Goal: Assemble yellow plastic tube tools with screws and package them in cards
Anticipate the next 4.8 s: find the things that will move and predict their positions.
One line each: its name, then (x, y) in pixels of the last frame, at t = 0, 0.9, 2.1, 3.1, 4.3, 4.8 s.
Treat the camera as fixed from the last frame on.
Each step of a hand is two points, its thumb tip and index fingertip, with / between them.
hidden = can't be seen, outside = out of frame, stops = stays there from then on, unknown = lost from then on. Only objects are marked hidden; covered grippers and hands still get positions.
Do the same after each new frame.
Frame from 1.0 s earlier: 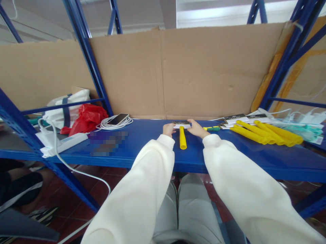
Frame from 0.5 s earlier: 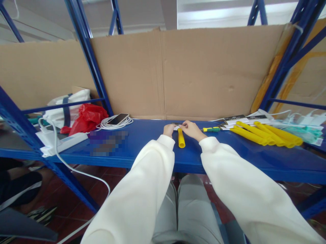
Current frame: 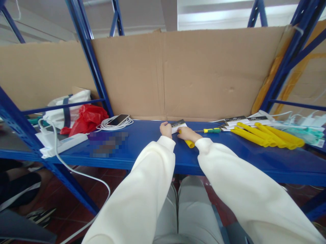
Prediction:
yellow plastic T-shaped tube tool: (188, 142) (253, 125) (265, 133) (263, 132) (259, 128) (258, 126)
black and white packaging card: (178, 126) (245, 120) (248, 120) (248, 120) (248, 120) (245, 120)
left hand: (169, 125)/(168, 120) (177, 129)/(179, 127) (142, 129)/(136, 123) (173, 130)/(177, 129) stops
right hand: (179, 136)/(176, 133) (249, 121)/(250, 121) (236, 124)/(234, 122) (251, 129)/(251, 124) (248, 123)/(253, 122) (251, 125)/(256, 123)

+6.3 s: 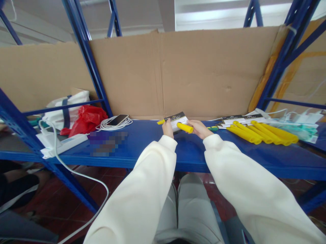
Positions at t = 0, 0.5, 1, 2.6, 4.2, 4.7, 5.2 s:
yellow plastic T-shaped tube tool: (182, 127) (181, 125) (175, 126) (173, 125) (178, 134) stops
black and white packaging card: (176, 121) (178, 122) (181, 126) (187, 125) (201, 121) stops
right hand: (183, 121)/(185, 122) (184, 115)/(190, 121) (186, 113)/(194, 121) (190, 111)/(196, 118) (200, 125)/(196, 125) (198, 125)/(195, 124) (197, 122)/(197, 123)

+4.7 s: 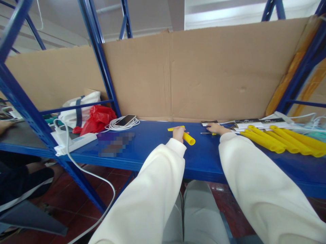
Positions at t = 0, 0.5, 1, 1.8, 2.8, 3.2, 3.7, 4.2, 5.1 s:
green and yellow screwdriver: (212, 134) (212, 134) (215, 132) (207, 132) stops
left hand: (186, 129)/(182, 124) (187, 129)/(178, 124) (193, 135)/(194, 134) stops
right hand: (207, 128)/(204, 127) (206, 125)/(206, 125) (222, 135)/(218, 133) (211, 136)/(208, 134) (212, 135)/(208, 132) stops

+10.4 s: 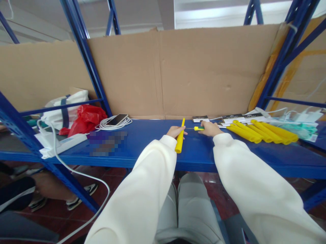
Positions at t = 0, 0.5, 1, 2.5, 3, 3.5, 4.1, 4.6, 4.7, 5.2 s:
left hand: (185, 126)/(185, 130) (183, 125)/(184, 129) (185, 124)/(184, 129) (185, 125)/(184, 129) (184, 126)/(184, 129) (185, 125)/(184, 129) (184, 124)/(185, 127) (191, 124)/(191, 128) (191, 124)/(192, 128) (194, 124)/(192, 129)
right hand: (199, 131)/(200, 127) (199, 132)/(199, 129) (199, 132)/(198, 128) (200, 131)/(198, 127) (199, 131)/(198, 128) (199, 132)/(198, 128) (198, 133)/(195, 130) (190, 128)/(188, 128) stops

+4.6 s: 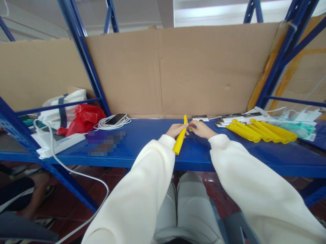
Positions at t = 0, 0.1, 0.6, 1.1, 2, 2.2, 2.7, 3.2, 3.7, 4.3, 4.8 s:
yellow plastic T-shaped tube tool: (181, 138) (181, 138) (182, 137) (180, 137) (179, 135) (184, 132) (199, 129) (195, 128) (171, 130) stops
left hand: (190, 124)/(190, 128) (190, 124)/(191, 128) (193, 123)/(191, 128) (186, 125)/(186, 128) (182, 122)/(184, 124) (187, 121)/(188, 122) (200, 119)/(201, 119) (197, 121)/(198, 120) (171, 123)/(173, 121) (174, 123)/(177, 121) (174, 124)/(176, 122)
right hand: (189, 127)/(187, 127) (190, 127)/(187, 128) (191, 127)/(188, 128) (191, 127)/(189, 128) (207, 121)/(206, 122) (208, 121)/(206, 121) (209, 121)/(207, 123) (209, 122)/(207, 123) (208, 120)/(206, 121) (211, 115)/(208, 115) (198, 123)/(197, 123)

